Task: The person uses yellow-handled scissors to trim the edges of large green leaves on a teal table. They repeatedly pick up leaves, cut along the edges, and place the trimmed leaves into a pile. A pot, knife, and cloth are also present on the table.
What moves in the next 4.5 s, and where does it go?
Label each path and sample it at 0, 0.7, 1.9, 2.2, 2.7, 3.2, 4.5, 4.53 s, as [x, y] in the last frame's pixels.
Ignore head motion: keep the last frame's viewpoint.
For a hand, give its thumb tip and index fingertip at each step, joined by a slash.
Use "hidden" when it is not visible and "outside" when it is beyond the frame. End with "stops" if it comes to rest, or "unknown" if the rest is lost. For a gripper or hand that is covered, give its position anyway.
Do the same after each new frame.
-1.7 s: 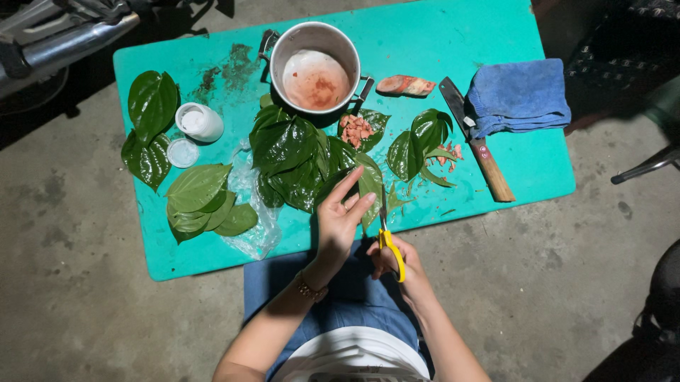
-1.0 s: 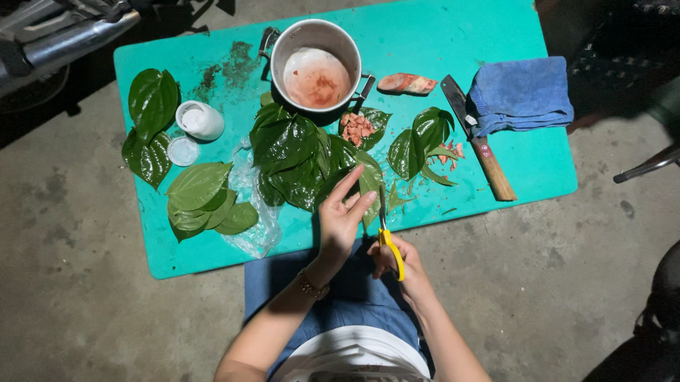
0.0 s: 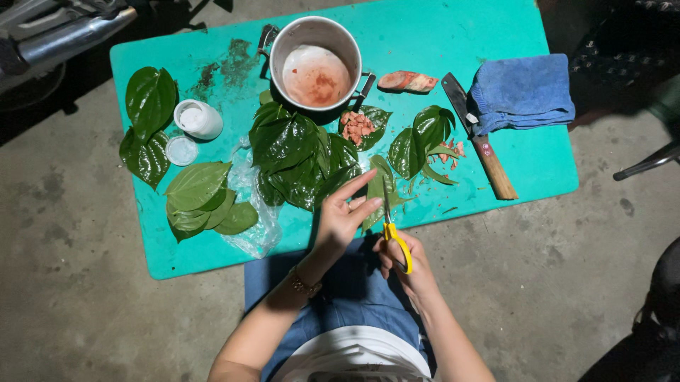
yellow-handled scissors: [390, 229] [389, 228] [377, 226] [367, 230] [365, 231] [361, 232] [353, 163] [362, 160]
green betel leaf: [377, 191] [369, 188] [333, 183] stops
green betel leaf: [198, 185] [198, 185] [198, 185] [198, 185] [199, 178] [190, 181] [296, 190] [305, 188]
left hand: [379, 203]/[375, 171] [366, 200]/[371, 170] [163, 180]/[134, 169] [213, 230]/[190, 173] [204, 209]/[201, 195] [161, 170]/[162, 164] [232, 172]/[235, 168] [227, 170]/[230, 166]
right hand: [392, 240]/[378, 248] [389, 240]/[378, 249] [378, 235]/[367, 244] [368, 240]/[357, 249] [367, 242]/[356, 251] [362, 244]/[352, 254] [329, 174]/[336, 159] [337, 172]/[344, 157]

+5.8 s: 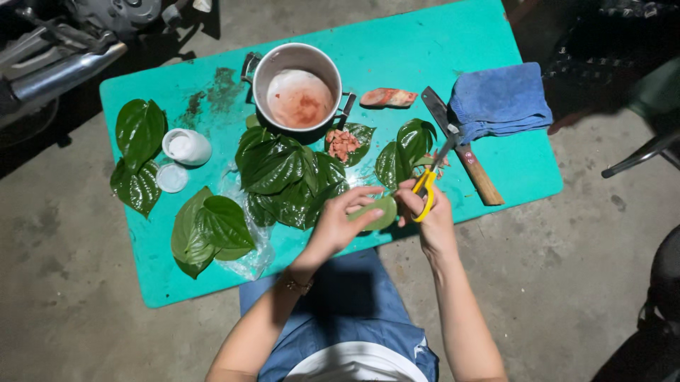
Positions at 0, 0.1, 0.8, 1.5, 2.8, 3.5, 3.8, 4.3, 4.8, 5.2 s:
yellow-handled scissors: [430, 175] [426, 184] [412, 233] [405, 241] [392, 244] [397, 245] [395, 244] [393, 249] [387, 249] [387, 247]
green betel leaf: [375, 213] [372, 212] [382, 220] [379, 202] [371, 204] [370, 212] [367, 211] [369, 203] stops
left hand: [380, 214]/[382, 193] [377, 212]/[378, 189] [388, 219]/[396, 207] [381, 198]/[389, 182] [372, 203]/[374, 178] [375, 210]/[385, 185] [371, 212]/[380, 178] [370, 205]/[373, 171] [372, 198]/[360, 164] [373, 200]/[360, 167]
right hand: [406, 194]/[406, 189] [412, 198]/[404, 197] [408, 255]/[406, 247] [396, 259]/[391, 251] [391, 254]/[380, 262] [401, 255]/[387, 266] [398, 257]/[388, 267] [397, 263]/[383, 265] [384, 266]/[373, 262] [386, 265]/[377, 259]

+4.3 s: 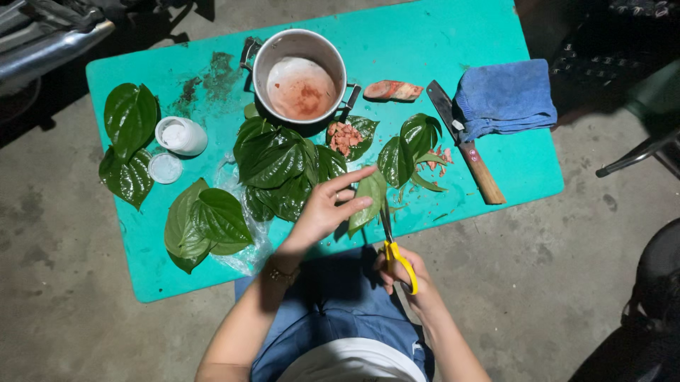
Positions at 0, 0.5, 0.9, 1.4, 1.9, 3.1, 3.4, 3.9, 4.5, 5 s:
yellow-handled scissors: [391, 248] [385, 248] [385, 246] [386, 246] [389, 243] [380, 243] [376, 241] [384, 228] [371, 232] [363, 236]
green betel leaf: [368, 201] [368, 194] [369, 196] [369, 196] [373, 199] [317, 168] [326, 170] stops
left hand: [369, 203]/[374, 168] [372, 197]/[360, 160] [373, 199]/[360, 163] [374, 200]/[361, 162] [375, 206]/[371, 165] [313, 175]/[304, 142] [285, 153]/[279, 123] [170, 176]/[164, 165] [176, 229]/[172, 220] [178, 228]/[182, 220]
right hand: [395, 263]/[380, 264] [381, 266]/[370, 260] [383, 265]/[373, 258] [388, 260]/[375, 267] [389, 253]/[379, 262] [383, 254]/[373, 266] [378, 253]/[369, 265] [391, 238]/[371, 242] [371, 242]/[355, 250] [362, 243]/[347, 252]

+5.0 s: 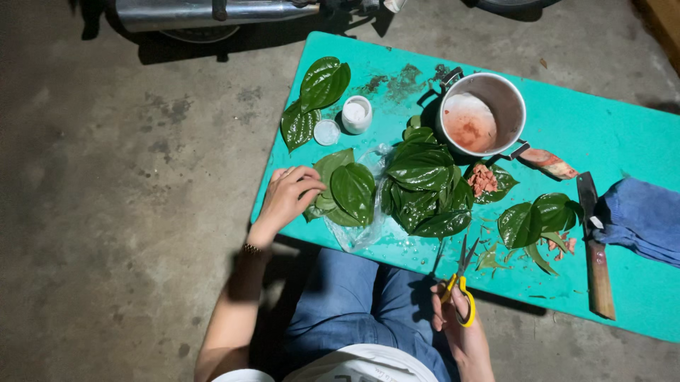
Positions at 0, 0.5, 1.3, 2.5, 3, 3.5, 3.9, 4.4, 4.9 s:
yellow-handled scissors: [459, 279] [455, 278] [509, 243] [499, 284] [482, 290] stops
large green betel leaf: [329, 173] [334, 170] [439, 238] [476, 244] [483, 247] [483, 247] [480, 252] stops
left hand: [317, 193]/[323, 188] [336, 197]/[337, 190] [456, 224]/[451, 221] [474, 244]/[488, 227] [482, 248]/[497, 231] [482, 248]/[498, 230] [480, 255]/[496, 244] [479, 256]/[495, 251] [477, 253]/[494, 245]
right hand: [456, 286]/[435, 286] [454, 288]/[434, 288] [475, 251]/[479, 236] [487, 291]/[475, 277] [469, 298]/[461, 297] [475, 300]/[463, 308] [478, 299]/[464, 305] [486, 302]/[470, 309] [479, 302]/[470, 307]

